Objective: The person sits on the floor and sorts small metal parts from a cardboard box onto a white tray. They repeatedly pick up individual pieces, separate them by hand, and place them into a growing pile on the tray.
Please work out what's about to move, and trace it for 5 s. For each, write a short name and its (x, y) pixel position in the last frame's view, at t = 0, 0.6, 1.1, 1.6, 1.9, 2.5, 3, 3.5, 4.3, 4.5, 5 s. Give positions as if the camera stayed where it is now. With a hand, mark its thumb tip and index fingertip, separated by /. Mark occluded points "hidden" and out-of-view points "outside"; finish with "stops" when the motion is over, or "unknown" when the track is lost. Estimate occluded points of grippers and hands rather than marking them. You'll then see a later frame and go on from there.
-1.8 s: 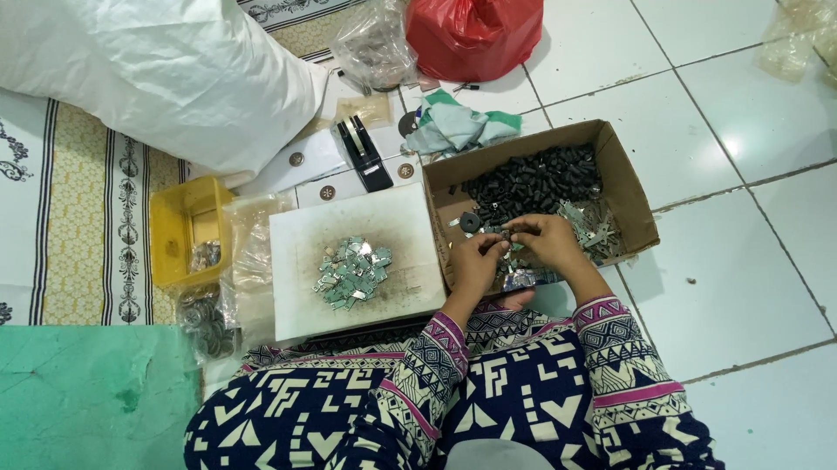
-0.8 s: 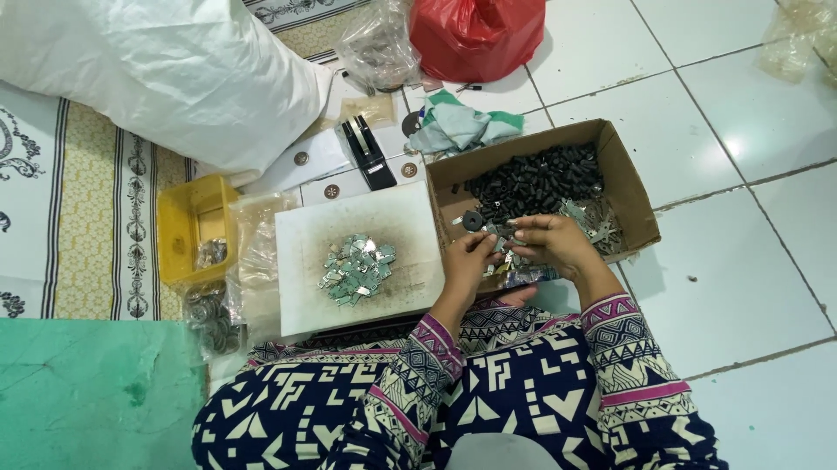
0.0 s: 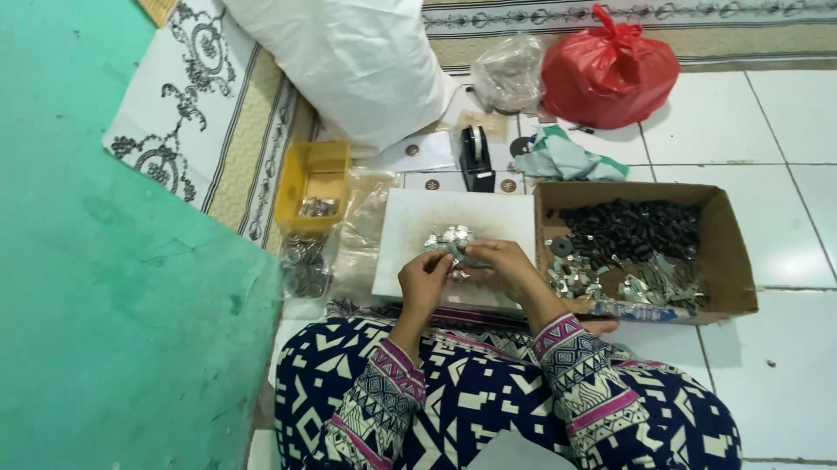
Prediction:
left hand: (449, 258)/(443, 253) (425, 242)/(425, 231) (582, 266)/(590, 260) (587, 306)/(579, 292) (586, 305)/(574, 288) (585, 303)/(575, 290) (589, 300)/(578, 282) (587, 298)/(579, 289) (583, 292)/(578, 288) (588, 275)/(577, 267) (589, 291)/(583, 271)
right hand: (463, 248)/(461, 244) (506, 241)/(504, 229) (626, 297)/(625, 290) (631, 294)/(631, 297) (628, 299)/(627, 301) (642, 307)/(644, 306) (639, 289)/(634, 279) (628, 281)/(613, 273) (641, 280)/(652, 270) (662, 274)/(660, 260) (587, 289)/(594, 272)

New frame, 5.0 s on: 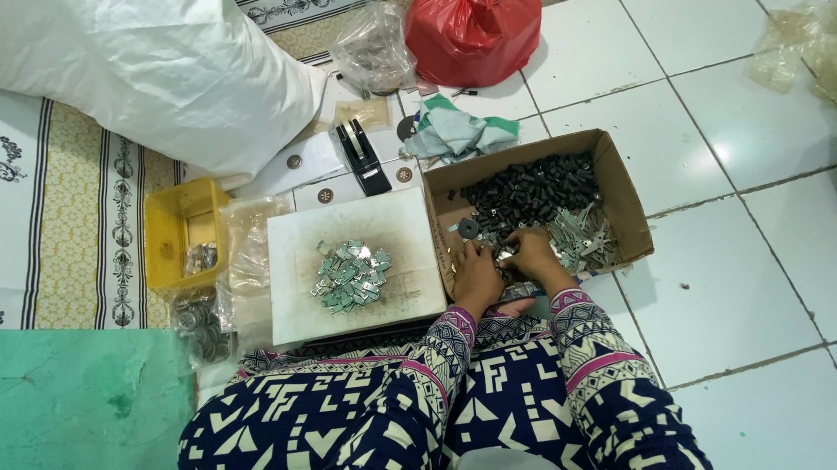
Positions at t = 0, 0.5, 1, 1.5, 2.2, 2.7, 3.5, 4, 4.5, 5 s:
bunch of small flat metal pieces: hidden hidden (497, 251) (500, 240) (500, 237) (482, 247) (325, 269) hidden hidden hidden
left hand: (496, 271)/(488, 251) (494, 267)/(484, 255) (496, 255)/(491, 248) (496, 237)/(490, 227) (496, 241)/(493, 233) (476, 247)/(472, 242) (315, 276)/(318, 260) (386, 253)/(385, 239) (503, 252)/(504, 240) (499, 245)/(502, 241)
right hand: (503, 263)/(507, 241) (501, 265)/(504, 252) (500, 253)/(502, 244) (503, 242)/(503, 235) (505, 232)/(501, 229) (491, 230)/(485, 234) (321, 265)/(326, 253) (485, 231)/(488, 216) (518, 247)/(516, 236) (518, 238)/(513, 232)

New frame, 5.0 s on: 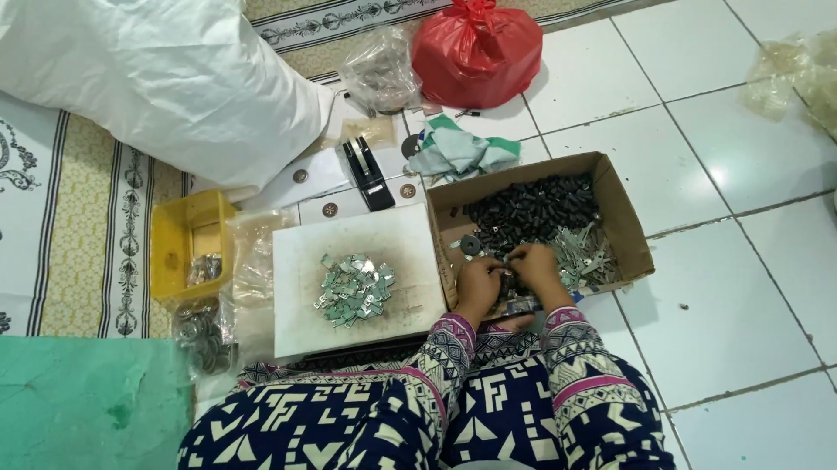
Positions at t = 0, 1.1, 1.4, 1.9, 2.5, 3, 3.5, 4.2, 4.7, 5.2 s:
bunch of small flat metal pieces: hidden hidden hidden hidden hidden (491, 264) (504, 259) (446, 281) (352, 294) hidden
left hand: (496, 267)/(499, 264) (472, 251)/(470, 248) (469, 256)/(471, 251) (476, 264)/(478, 262) (482, 267)/(483, 259) (489, 269)/(490, 261) (503, 266)/(500, 256) (437, 282)/(433, 275) (346, 300)/(346, 285) (321, 301)/(325, 276)
right hand: (515, 260)/(510, 254) (496, 276)/(483, 264) (501, 268)/(489, 263) (505, 271)/(500, 260) (492, 277)/(498, 265) (491, 258)/(497, 256) (504, 259)/(506, 251) (453, 272)/(447, 268) (355, 293)/(357, 279) (420, 268)/(412, 244)

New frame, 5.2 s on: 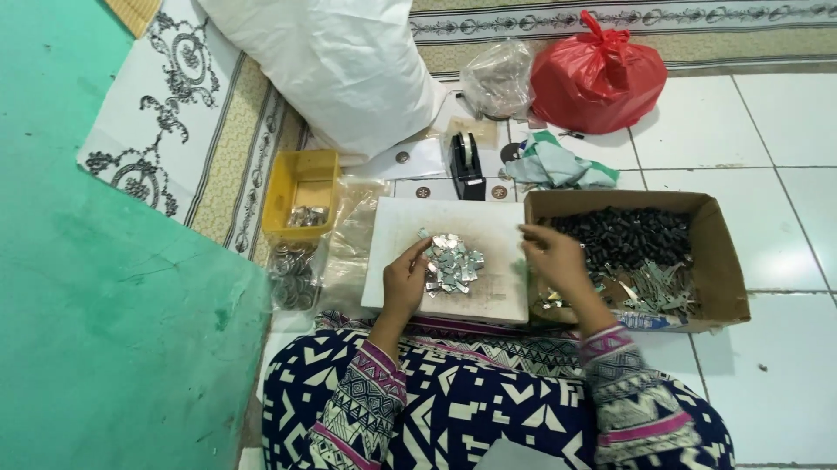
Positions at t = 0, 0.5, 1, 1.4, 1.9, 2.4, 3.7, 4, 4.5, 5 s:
bunch of small flat metal pieces: hidden hidden hidden hidden (584, 282) (584, 272) (566, 277) (569, 275) (583, 267) (572, 266)
left hand: (422, 259)/(431, 239) (580, 274)/(585, 265) (581, 298)/(574, 274) (577, 297)/(570, 288) (573, 278)/(576, 270) (581, 267)/(576, 261) (562, 271)/(558, 266) (563, 269)/(562, 265) (582, 265)/(580, 258) (578, 272)/(573, 259)
right hand: (520, 252)/(517, 230) (606, 289)/(604, 279) (613, 291)/(621, 276) (610, 285)/(606, 277) (590, 284)/(594, 282) (586, 279)/(589, 277) (582, 282)/(582, 279) (577, 287)/(578, 281) (585, 270)/(588, 263) (573, 265)/(576, 259)

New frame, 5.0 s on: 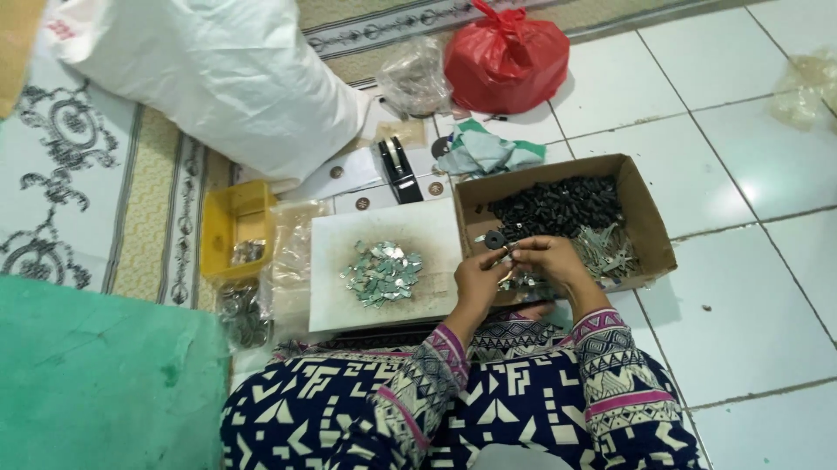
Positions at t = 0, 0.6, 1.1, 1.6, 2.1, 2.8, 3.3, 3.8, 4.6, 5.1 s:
bunch of small flat metal pieces: (507, 256) (382, 277) hidden hidden hidden hidden hidden hidden hidden hidden
left hand: (511, 262)/(506, 250) (370, 281)/(374, 269) (345, 275)/(350, 257) (394, 270)/(387, 259) (395, 268)/(394, 259) (516, 235)/(502, 216) (531, 288)/(523, 268) (527, 284)/(525, 278) (520, 253)/(512, 254) (514, 248)/(510, 249)
right hand: (508, 255)/(512, 247) (381, 284)/(388, 269) (417, 260)/(415, 242) (531, 257)/(537, 242) (529, 249)/(532, 236) (546, 257)/(549, 251) (555, 267)/(556, 272) (541, 284)/(541, 280) (533, 257)/(534, 251) (535, 249)/(534, 240)

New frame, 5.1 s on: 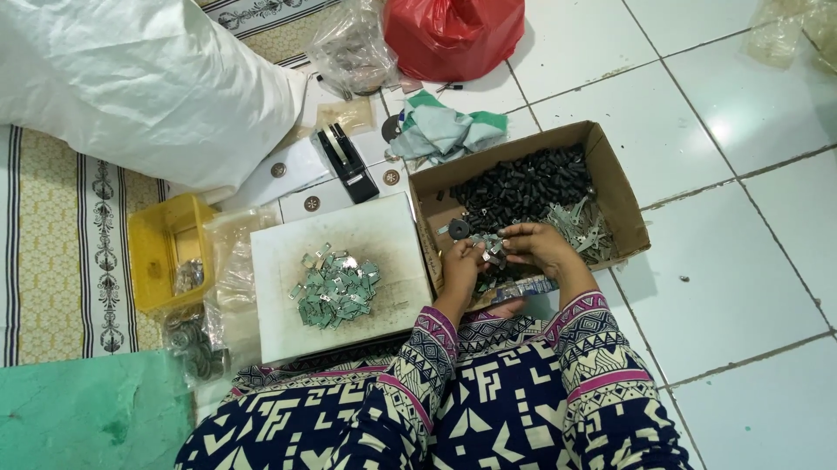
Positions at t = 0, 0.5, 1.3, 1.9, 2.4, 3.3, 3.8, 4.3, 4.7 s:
bunch of small flat metal pieces: (492, 245) (495, 247) (495, 243) (493, 247) (427, 267) hidden hidden hidden hidden
left hand: (482, 242)/(478, 242) (492, 241)/(487, 237) (491, 246)/(484, 234) (476, 229)/(491, 228) (402, 256)/(421, 252) (303, 284)/(308, 270) (506, 270)/(507, 264) (500, 297)/(488, 277) (501, 285)/(493, 273)
right hand: (502, 245)/(501, 233) (498, 250)/(499, 231) (515, 245)/(515, 215) (509, 227)/(509, 227) (432, 253)/(434, 246) (423, 257)/(412, 241) (541, 281)/(541, 273) (538, 282)/(547, 277) (508, 275)/(515, 266)

